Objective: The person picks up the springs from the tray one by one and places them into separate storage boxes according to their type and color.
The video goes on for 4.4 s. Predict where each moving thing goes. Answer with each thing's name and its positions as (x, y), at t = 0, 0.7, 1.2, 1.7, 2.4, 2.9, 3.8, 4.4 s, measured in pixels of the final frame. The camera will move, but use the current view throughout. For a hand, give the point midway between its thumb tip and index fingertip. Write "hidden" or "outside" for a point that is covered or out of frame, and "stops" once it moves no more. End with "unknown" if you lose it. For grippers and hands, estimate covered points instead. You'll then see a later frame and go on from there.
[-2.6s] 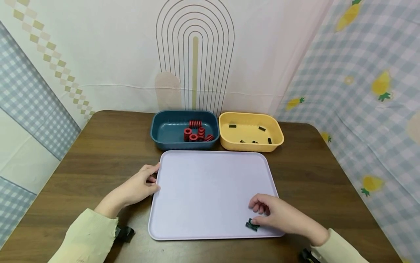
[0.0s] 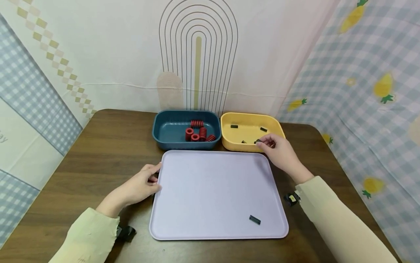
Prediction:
small dark green spring: (255, 220) (255, 220) (255, 220) (255, 220) (255, 220) (255, 219) (256, 211) (261, 169)
right hand: (259, 144) (259, 138) (259, 137) (261, 139) (254, 185) (255, 215) (256, 212) (261, 170)

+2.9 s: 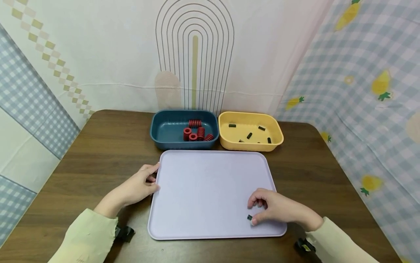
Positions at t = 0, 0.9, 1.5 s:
small dark green spring: (251, 218) (251, 211) (256, 167)
right hand: (253, 214) (254, 211) (259, 169)

